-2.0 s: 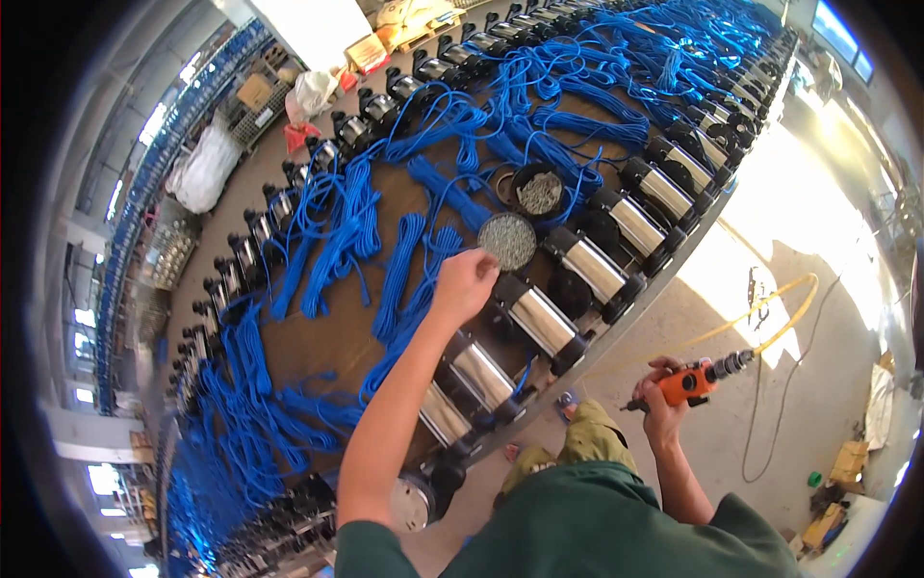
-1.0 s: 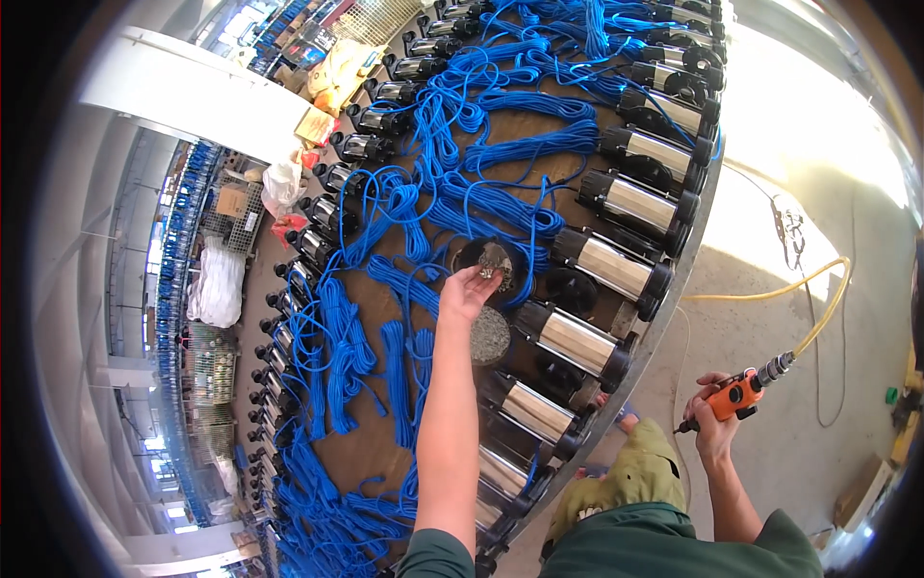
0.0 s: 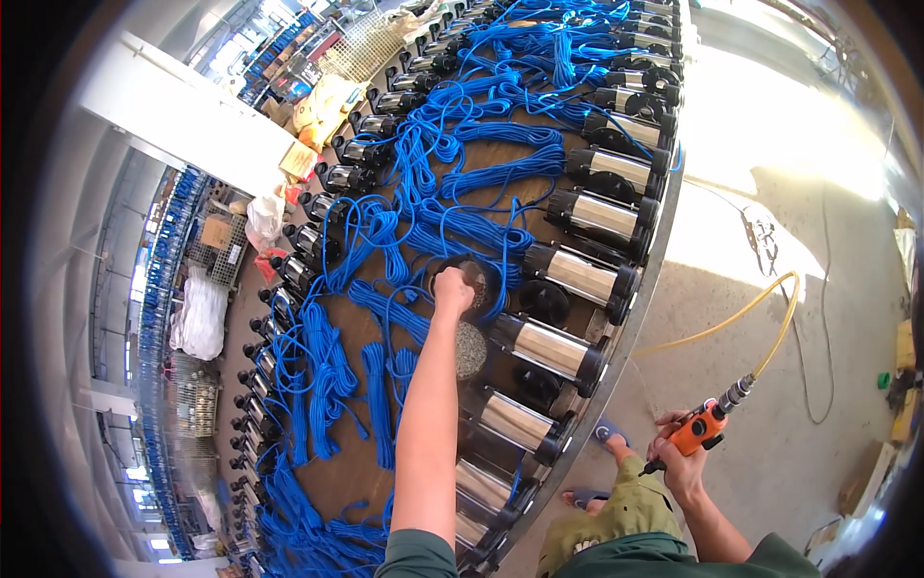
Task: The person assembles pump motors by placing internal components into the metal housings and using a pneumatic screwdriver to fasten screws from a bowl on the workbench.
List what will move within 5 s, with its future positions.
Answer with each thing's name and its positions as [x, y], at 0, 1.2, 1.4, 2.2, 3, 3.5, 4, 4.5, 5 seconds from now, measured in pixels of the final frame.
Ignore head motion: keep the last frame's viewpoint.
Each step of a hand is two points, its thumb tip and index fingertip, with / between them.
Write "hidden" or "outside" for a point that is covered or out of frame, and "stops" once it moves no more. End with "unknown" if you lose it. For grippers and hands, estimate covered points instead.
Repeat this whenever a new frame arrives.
orange pneumatic screwdriver: [697, 429] [679, 546] [705, 519] [704, 449] [701, 457] [706, 468] outside outside outside
left hand: [462, 286]/[463, 287] [462, 449]/[463, 447] [503, 468]/[506, 463] [482, 438]/[483, 439] [493, 430]/[488, 431] [495, 438]/[492, 444] outside outside outside
right hand: [659, 442]/[664, 421] [632, 547]/[638, 522] [663, 522]/[669, 498] [666, 461]/[665, 439] [665, 470]/[662, 449] [670, 475]/[670, 451] outside outside outside

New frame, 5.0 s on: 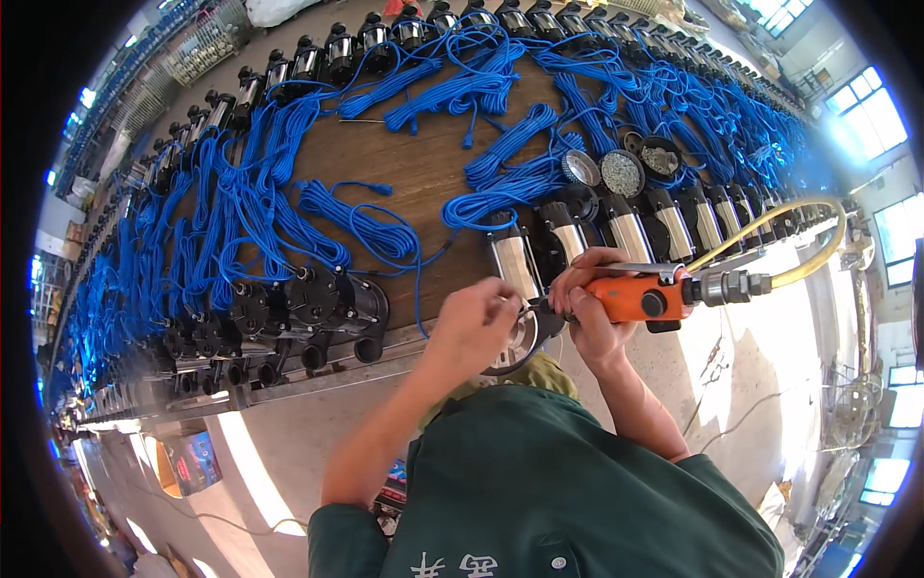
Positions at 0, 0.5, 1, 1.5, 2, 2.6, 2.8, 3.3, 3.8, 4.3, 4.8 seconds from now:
orange pneumatic screwdriver: [635, 298] [610, 290] [605, 287] [598, 298] [636, 291] [617, 332] [619, 329] [583, 288] [543, 277] [566, 285] [674, 280]
steel and black pump motor: [520, 335] [499, 331] stops
handful of small screws: [523, 305] hidden hidden hidden hidden [463, 360] [471, 351] [475, 309] [491, 312] [507, 315] [525, 318]
left hand: [513, 301]/[510, 300] [483, 340]/[460, 325] [479, 343]/[460, 325] [476, 346]/[461, 325] [403, 346]/[410, 336] [442, 347]/[470, 355] [447, 339]/[472, 348] [465, 312]/[477, 314] [417, 331]/[417, 317] [441, 330]/[451, 322] [511, 312]/[521, 324]
right hand: [572, 293]/[584, 261] [546, 294]/[552, 265] [543, 292]/[547, 262] [529, 302]/[537, 281] [565, 293]/[564, 253] [552, 343]/[542, 302] [556, 339]/[549, 299] [510, 300]/[515, 264] [483, 303]/[478, 275] [494, 306]/[486, 259] [625, 286]/[610, 248]

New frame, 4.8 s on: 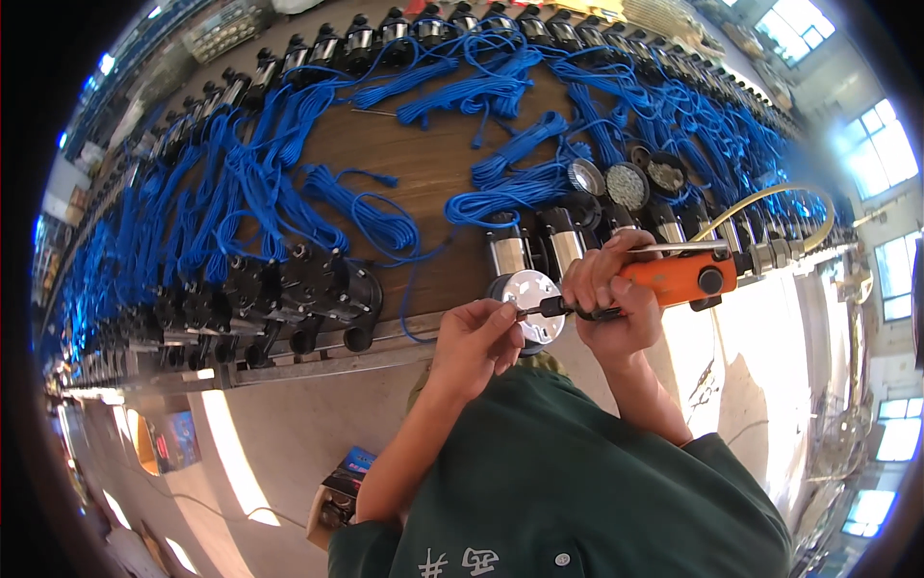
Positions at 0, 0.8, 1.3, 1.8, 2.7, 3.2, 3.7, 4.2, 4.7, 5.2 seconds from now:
orange pneumatic screwdriver: [676, 279] [642, 334] [815, 320] [684, 257] [668, 252] stops
steel and black pump motor: [530, 308] [546, 299] [552, 297] [536, 309] [413, 257] [405, 275] [408, 267] stops
steel and black pump motor: [508, 251] [508, 251] [508, 251] [508, 251] [508, 251] [509, 269] [509, 270] [502, 273] [510, 317] [566, 331]
bundled blue power cable: [508, 195] [508, 195] [508, 195] [508, 195] [508, 195] [508, 195] [516, 189] [534, 145] stops
left hand: [506, 306]/[515, 320] [542, 343]/[540, 282] [546, 343]/[555, 282] [518, 362]/[536, 303] [435, 343]/[439, 348] [425, 317]/[430, 326] [475, 199]/[462, 214] [471, 154]/[470, 161] [448, 271]/[490, 271] [448, 313]/[463, 327]
right hand: [625, 283]/[612, 244] [587, 329]/[594, 312] [778, 270]/[791, 260] [664, 249]/[665, 252] [414, 281]/[423, 240] [509, 331]/[509, 296] [517, 321]/[519, 307] [512, 332]/[513, 311] [564, 307]/[564, 296] [611, 291]/[604, 295]

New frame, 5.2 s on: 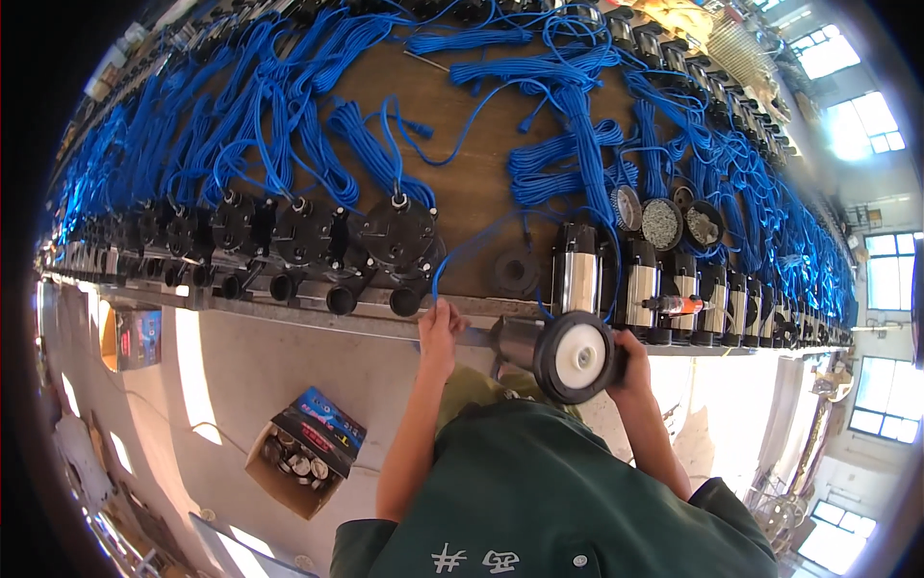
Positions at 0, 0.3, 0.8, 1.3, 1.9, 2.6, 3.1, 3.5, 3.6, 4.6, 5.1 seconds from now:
orange pneumatic screwdriver: [681, 305] [681, 305] [681, 305] [681, 305] [681, 305] [681, 305] [679, 303] [672, 298] [683, 299] [791, 420] [779, 405]
steel and black pump motor: [556, 351] [552, 343] [523, 342] [536, 344] [543, 345] [551, 344] [565, 342] stops
round black pump cover: [515, 270] [515, 270] [514, 263] [565, 346] stops
left hand: [443, 299]/[455, 316] [464, 303]/[459, 305] [493, 260]/[486, 267] [543, 389]/[548, 374] [565, 382]/[565, 324] [565, 383]/[566, 329] [678, 248]/[679, 242] [642, 216]/[645, 216] [642, 210]/[642, 209] [649, 198]/[643, 206] [648, 202]/[647, 210]
right hand: [616, 332]/[607, 334] [605, 321]/[596, 323] [658, 339]/[673, 326] [622, 338]/[625, 322] [609, 345]/[615, 323] [606, 347]/[612, 324] [662, 293]/[652, 303] [659, 292]/[655, 312] [669, 292]/[660, 300] [795, 420]/[799, 386] [772, 401]/[779, 378]

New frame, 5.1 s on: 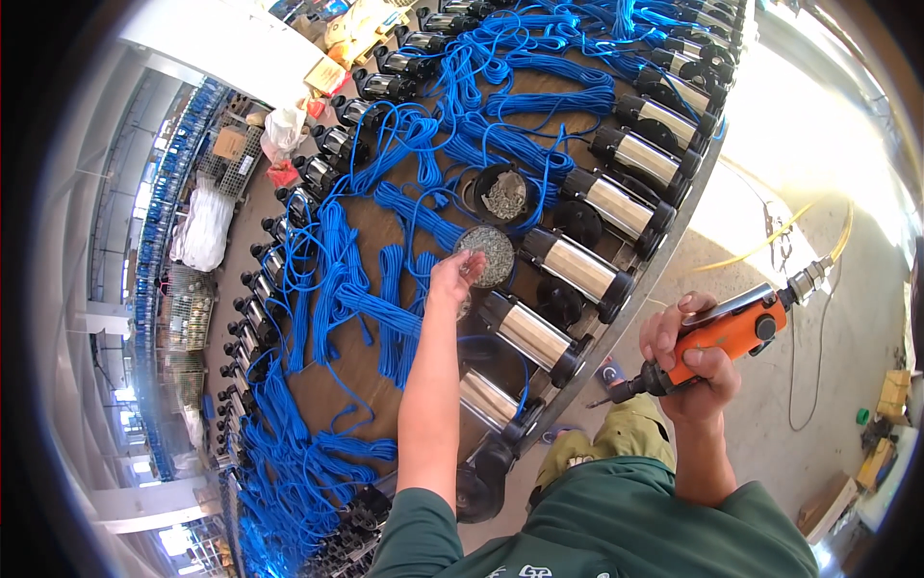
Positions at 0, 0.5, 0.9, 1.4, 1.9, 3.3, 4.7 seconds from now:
orange pneumatic screwdriver: [725, 335] [657, 418] [507, 545] [387, 570] [411, 529] [410, 497] [403, 559]
round black pump cover: [476, 491] [476, 491] [476, 491] [476, 491] [476, 491] [479, 480] [457, 502]
handful of small screws: [471, 270] [453, 261] [410, 432] [412, 518] [427, 490] hidden [460, 535]
left hand: [464, 250]/[474, 251] [445, 243]/[452, 249] [400, 429]/[416, 428] [401, 521]/[405, 514] [412, 489]/[430, 487] [464, 493]/[469, 496] [451, 538]/[455, 530]
right hand: [698, 354]/[684, 298] [601, 423]/[593, 367] [469, 507]/[452, 467] [385, 552]/[353, 529] [405, 518]/[377, 494] [418, 493]/[395, 485] [421, 551]/[394, 543]

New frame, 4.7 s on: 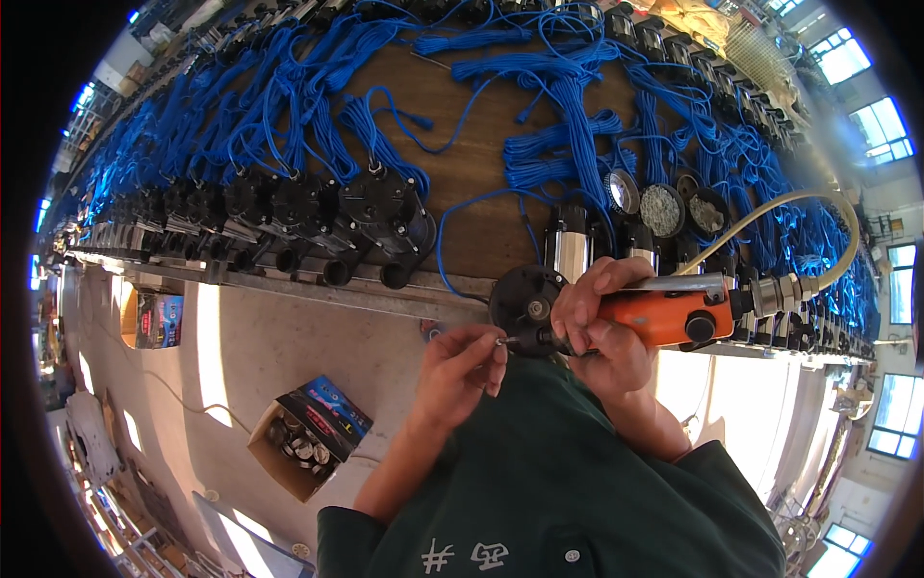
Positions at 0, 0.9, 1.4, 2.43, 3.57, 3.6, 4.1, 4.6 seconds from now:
orange pneumatic screwdriver: [661, 315] [602, 350] [594, 365] [653, 263] [662, 273] [663, 275] [683, 295] [700, 309]
handful of small screws: [504, 342] [530, 327] [517, 344] [524, 272] [502, 294] [504, 294] [514, 296] [524, 299]
left hand: [487, 335]/[501, 332] [516, 347]/[526, 328] [515, 350]/[514, 334] [515, 255]/[522, 279] [476, 273]/[499, 279] [480, 274]/[502, 278] [500, 273]/[512, 298] [515, 289]/[526, 298]
right hand: [588, 322]/[610, 282] [542, 350]/[536, 328] [535, 352]/[533, 342] [583, 256]/[602, 215] [587, 271]/[607, 223] [591, 273]/[606, 223] [609, 286]/[638, 243] [633, 302]/[661, 266]

